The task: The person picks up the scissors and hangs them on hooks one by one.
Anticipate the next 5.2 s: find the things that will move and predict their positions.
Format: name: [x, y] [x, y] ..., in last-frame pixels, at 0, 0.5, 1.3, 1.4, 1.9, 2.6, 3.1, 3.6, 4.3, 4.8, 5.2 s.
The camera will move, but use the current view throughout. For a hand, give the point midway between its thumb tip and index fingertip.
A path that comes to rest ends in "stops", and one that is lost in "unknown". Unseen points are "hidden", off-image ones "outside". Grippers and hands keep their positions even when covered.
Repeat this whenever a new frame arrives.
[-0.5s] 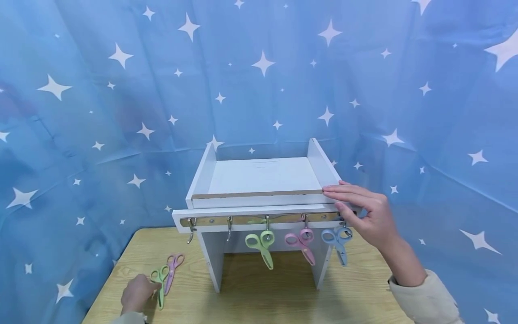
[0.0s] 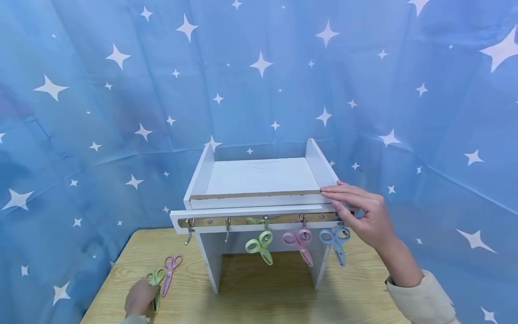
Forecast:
green scissors: [156, 286] [147, 284] [142, 235] [145, 236] [188, 250] [220, 262] [222, 263] [225, 257] [227, 249] stops
left hand: [161, 293] [152, 282] [150, 235] [155, 235] [198, 252] [229, 266] [234, 264] [235, 272] [227, 278] [197, 274] [174, 269]

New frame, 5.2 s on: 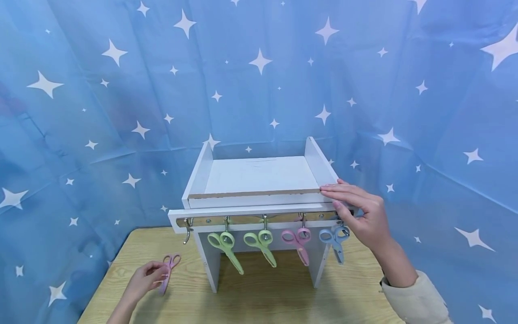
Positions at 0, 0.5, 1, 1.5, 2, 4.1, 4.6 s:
pink-purple scissors: [168, 272] [168, 272] [171, 270] [169, 272] [163, 246] [184, 262] hidden
left hand: [173, 268] [167, 279] [174, 283] [176, 276] [177, 253] [200, 270] unknown

